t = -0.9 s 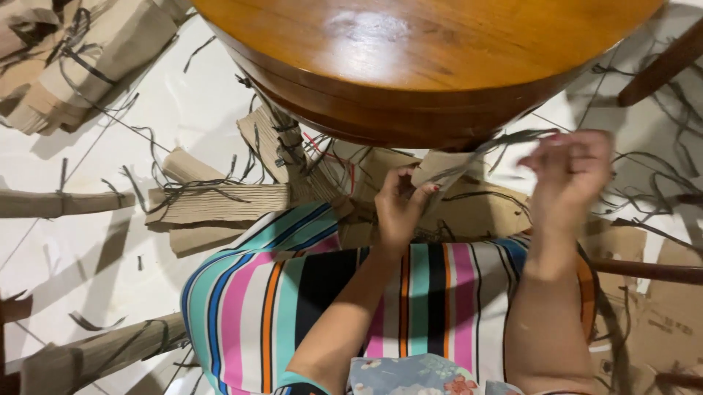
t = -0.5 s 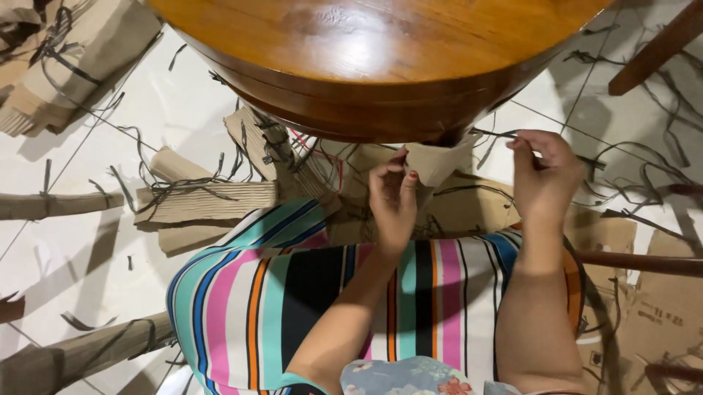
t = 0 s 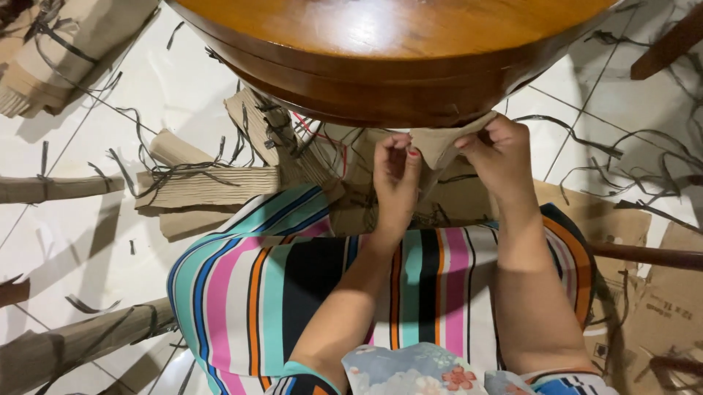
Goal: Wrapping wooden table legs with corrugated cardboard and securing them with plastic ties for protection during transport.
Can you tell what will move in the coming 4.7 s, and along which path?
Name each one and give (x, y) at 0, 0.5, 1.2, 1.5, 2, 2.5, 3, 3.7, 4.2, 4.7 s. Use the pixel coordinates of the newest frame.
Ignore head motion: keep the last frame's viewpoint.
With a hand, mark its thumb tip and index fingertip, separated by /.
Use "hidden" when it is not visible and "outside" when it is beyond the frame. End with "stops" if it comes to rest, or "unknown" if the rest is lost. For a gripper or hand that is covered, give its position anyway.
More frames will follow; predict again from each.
black plastic tie: (442, 132) (390, 140) (422, 181) (453, 159) (478, 162) (475, 165) (454, 171) (444, 165) (443, 172) (440, 145)
left hand: (420, 150)/(408, 143) (419, 128)/(414, 118) (425, 166)/(424, 168) (446, 172)/(459, 171) (463, 167)/(466, 155) (457, 171)/(461, 162) (450, 173)/(459, 159) (436, 172)/(425, 159) (426, 167)/(435, 179) (386, 151)/(391, 178)
right hand: (455, 139)/(459, 120) (458, 143)/(467, 119) (457, 133)/(483, 139) (452, 138)/(471, 140) (481, 188)/(481, 177) (494, 176)/(480, 156) (473, 175)/(474, 168) (468, 155)/(454, 166) (467, 159)/(457, 166) (486, 124)/(474, 133)

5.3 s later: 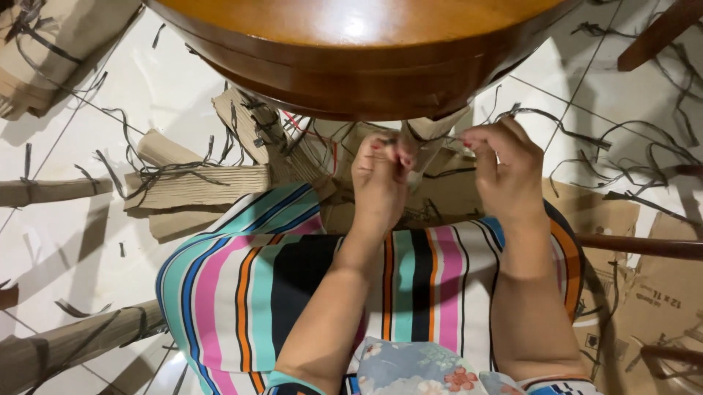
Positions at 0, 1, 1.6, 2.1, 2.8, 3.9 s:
black plastic tie: (431, 139) (433, 154) (419, 148) (417, 149) (425, 151) (217, 279)
left hand: (386, 140)/(391, 162) (425, 154)/(431, 145) (412, 154)/(384, 114) (411, 167)/(393, 156) (385, 154)/(388, 158) (253, 271)/(212, 306)
right hand: (478, 132)/(465, 139) (444, 153)/(437, 156) (446, 154)/(422, 154) (436, 151)/(426, 164) (471, 136)/(461, 141) (252, 274)/(231, 253)

